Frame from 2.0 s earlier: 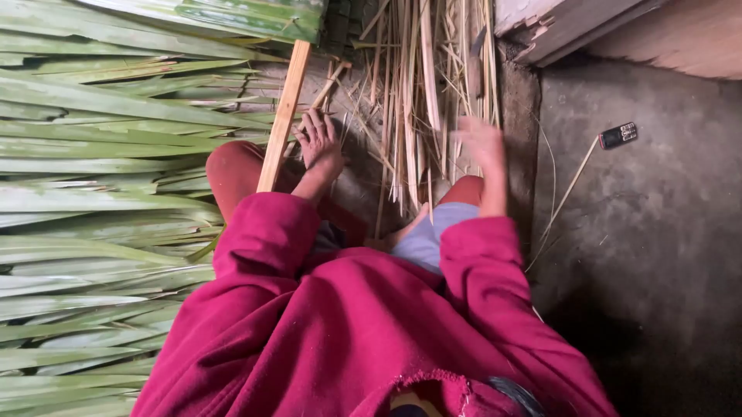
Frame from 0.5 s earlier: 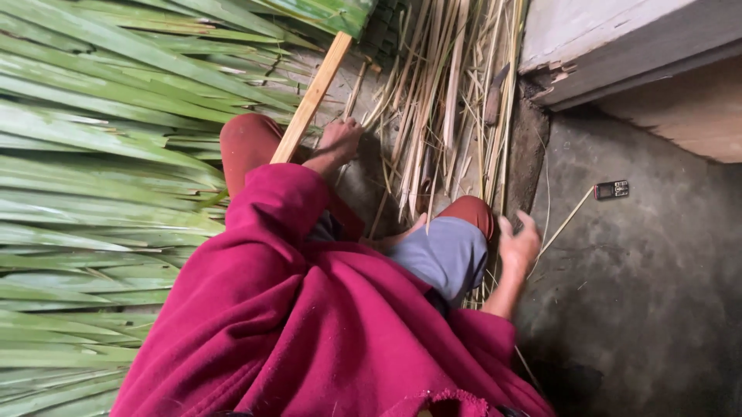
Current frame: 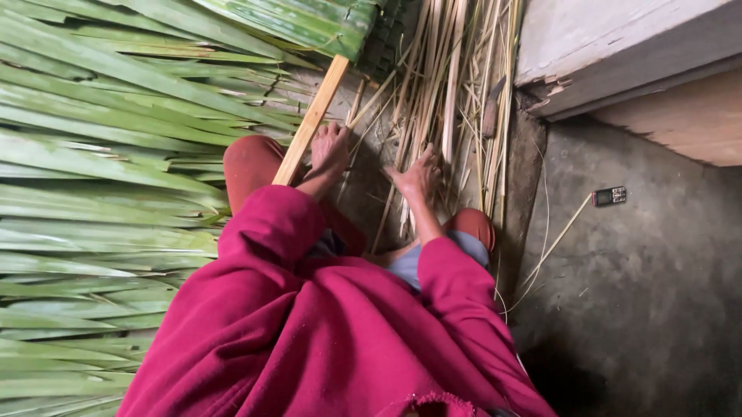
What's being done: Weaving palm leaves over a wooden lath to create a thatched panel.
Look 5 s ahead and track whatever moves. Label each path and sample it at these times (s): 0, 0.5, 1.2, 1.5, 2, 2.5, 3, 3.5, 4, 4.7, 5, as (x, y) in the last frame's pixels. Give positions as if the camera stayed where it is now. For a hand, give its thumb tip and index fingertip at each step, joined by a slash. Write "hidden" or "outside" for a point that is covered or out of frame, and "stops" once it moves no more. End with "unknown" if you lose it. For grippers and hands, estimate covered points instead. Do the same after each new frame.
bundle of dried tan strips: (431, 98) (442, 79) (447, 58) (450, 45) (458, 39) (448, 54) (442, 67) (443, 84) (462, 95) (425, 97) (429, 80)
left hand: (344, 144)/(346, 137) (358, 144)/(360, 134) (333, 94)/(332, 85) (297, 35)/(293, 14) (297, 0)/outside (270, 103)/(232, 47) (248, 161)/(251, 126) (250, 153)/(255, 116) (264, 154)/(260, 119) (249, 147)/(261, 122) (253, 146)/(257, 117)
right hand: (386, 167)/(433, 141) (412, 157)/(435, 147) (416, 142)/(429, 146) (408, 144)/(444, 131) (409, 142)/(449, 130) (406, 144)/(446, 130) (407, 139)/(436, 129) (425, 117)/(436, 113) (448, 110)/(475, 103) (432, 117)/(441, 112) (412, 133)/(424, 127)

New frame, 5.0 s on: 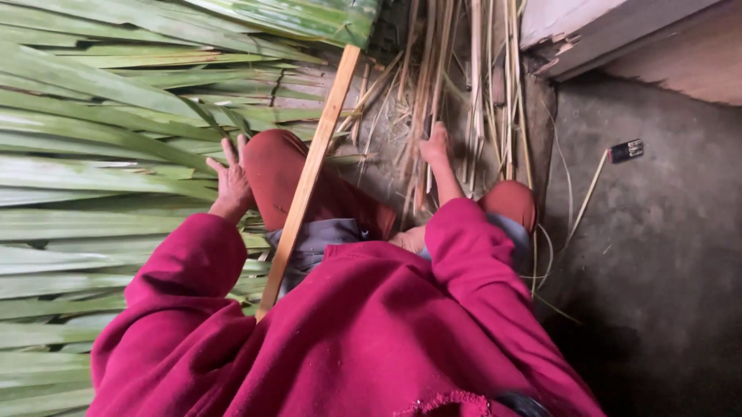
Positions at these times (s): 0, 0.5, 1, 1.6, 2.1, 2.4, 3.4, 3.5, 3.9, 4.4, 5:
bundle of dried tan strips: (431, 87) (416, 77) (432, 74) (467, 32) (467, 32) (467, 32) (467, 32) (467, 32) (467, 32) (459, 17) (464, 17)
left hand: (257, 176)/(258, 146) (245, 178)/(246, 152) (244, 134)/(239, 116) (356, 116)/(339, 128) (354, 107)/(337, 117) (389, 114)/(366, 121) (424, 109)/(421, 110) (422, 109)/(419, 110) (417, 131)/(411, 127) (394, 126)/(391, 117) (279, 85)/(275, 84)
right hand: (419, 138)/(431, 130) (406, 144)/(414, 138) (411, 130)/(414, 126) (500, 102)/(509, 90) (499, 94)/(521, 82) (526, 96)/(551, 85) (507, 81)/(531, 75) (527, 78)/(553, 85) (522, 77)/(543, 78) (395, 81)/(445, 54) (431, 84)/(453, 70)

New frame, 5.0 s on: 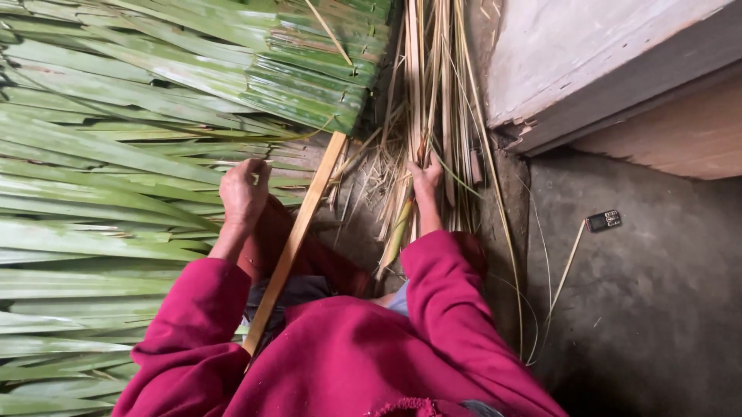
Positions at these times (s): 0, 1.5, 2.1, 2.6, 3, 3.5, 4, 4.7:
bundle of dried tan strips: (423, 116) (387, 96) (387, 96) (376, 160) (373, 168) (385, 159) (381, 149) (400, 148)
left hand: (267, 168)/(264, 166) (274, 119)/(253, 105) (316, 164)/(311, 158) (332, 176)/(326, 183) (333, 176)/(326, 184) (329, 165)/(305, 160) (306, 156)/(303, 151) (387, 217)/(383, 206)
right hand: (408, 161)/(428, 149) (359, 196)/(378, 170) (361, 187)/(373, 168) (388, 182)/(413, 162) (393, 179)/(398, 167) (395, 197)/(396, 183) (374, 174)/(387, 163) (402, 166)/(417, 158)

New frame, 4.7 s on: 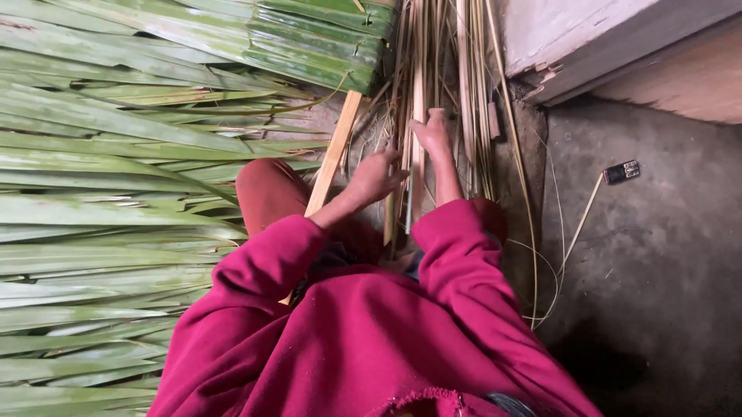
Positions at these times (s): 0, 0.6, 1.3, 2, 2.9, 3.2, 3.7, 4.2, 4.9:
green palm-leaf panel on a wooden lath: (315, 41) (315, 41) (315, 41) (315, 41) (264, 46) (251, 37) (269, 44) (266, 27) (239, 6)
bundle of dried tan strips: (420, 98) (409, 92) (410, 105) (458, 80) (381, 81) stops
long thin stitching strip: hidden hidden hidden hidden (258, 115) (258, 115) (258, 115) (289, 60) outside
left hand: (405, 176)/(399, 164) (398, 154)/(399, 162) (397, 157)/(383, 156) (375, 156)/(364, 155) (279, 64)/(293, 80) (310, 48)/(307, 51) (305, 60)/(311, 65) (324, 66)/(329, 70) (326, 63)/(332, 67)
right hand: (414, 122)/(430, 113) (401, 101)/(391, 117) (408, 140)/(411, 140) (440, 127)/(439, 134) (334, 64)/(333, 78) (359, 73)/(342, 69) (349, 68)/(354, 75) (348, 52)/(353, 57) outside

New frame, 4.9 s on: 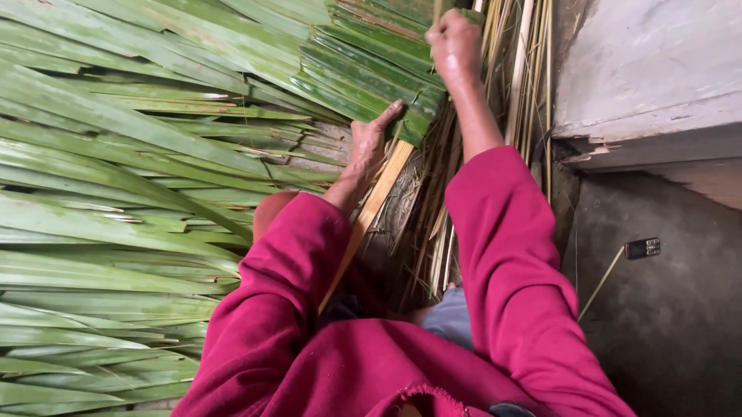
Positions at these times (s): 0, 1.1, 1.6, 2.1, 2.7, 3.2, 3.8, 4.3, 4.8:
green palm-leaf panel on a wooden lath: (373, 67) (377, 74) (373, 75) (369, 80) (384, 75) (376, 70) (383, 75) (353, 71) (360, 63)
bundle of dried tan strips: (487, 93) (487, 93) (487, 93) (487, 93) (487, 93) (487, 93) (487, 93) (466, 167) (466, 154)
long thin stitching strip: (437, 17) (412, 86) (407, 91) (402, 96) (329, 264) stops
left hand: (399, 107)/(400, 111) (397, 116)/(399, 114) (397, 115)/(400, 114) (388, 114)/(392, 119) (395, 96)/(387, 91) (350, 100)/(376, 126) (383, 97)/(370, 108) (360, 73)/(356, 69) (359, 76)/(356, 81)
right hand: (437, 33)/(437, 34) (409, 85)/(416, 80) (408, 89)/(415, 84) (401, 84)/(404, 91) (427, 115)/(412, 117) (412, 77)/(418, 77) (380, 169)/(386, 161) (394, 175)/(401, 182) (422, 165)/(423, 168)

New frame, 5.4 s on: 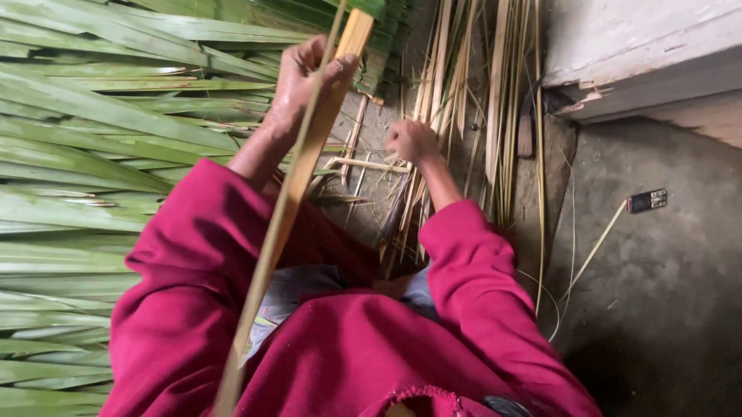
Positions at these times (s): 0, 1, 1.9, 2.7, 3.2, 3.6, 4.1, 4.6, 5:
green palm-leaf panel on a wooden lath: (363, 7) (342, 16) (344, 2) (352, 30) (367, 54) (357, 94) stops
bundle of dried tan strips: (431, 104) (445, 127) (495, 90) (512, 114) (503, 115) (427, 141) (444, 147) (448, 141) (450, 119)
left hand: (351, 62)/(336, 75) (359, 74)/(354, 77) (355, 73)/(352, 82) (357, 74)/(351, 82) (357, 90)/(348, 74) (359, 142)/(352, 117) (384, 192)/(385, 174) (384, 183)/(381, 171) (385, 170)/(383, 162)
right hand: (393, 143)/(395, 149) (452, 101)/(470, 74) (474, 123)/(498, 114) (508, 114)/(523, 99) (501, 114)/(515, 92) (396, 157)/(436, 150) (445, 156)/(449, 155) (445, 162)/(458, 164) (425, 148)/(428, 151)

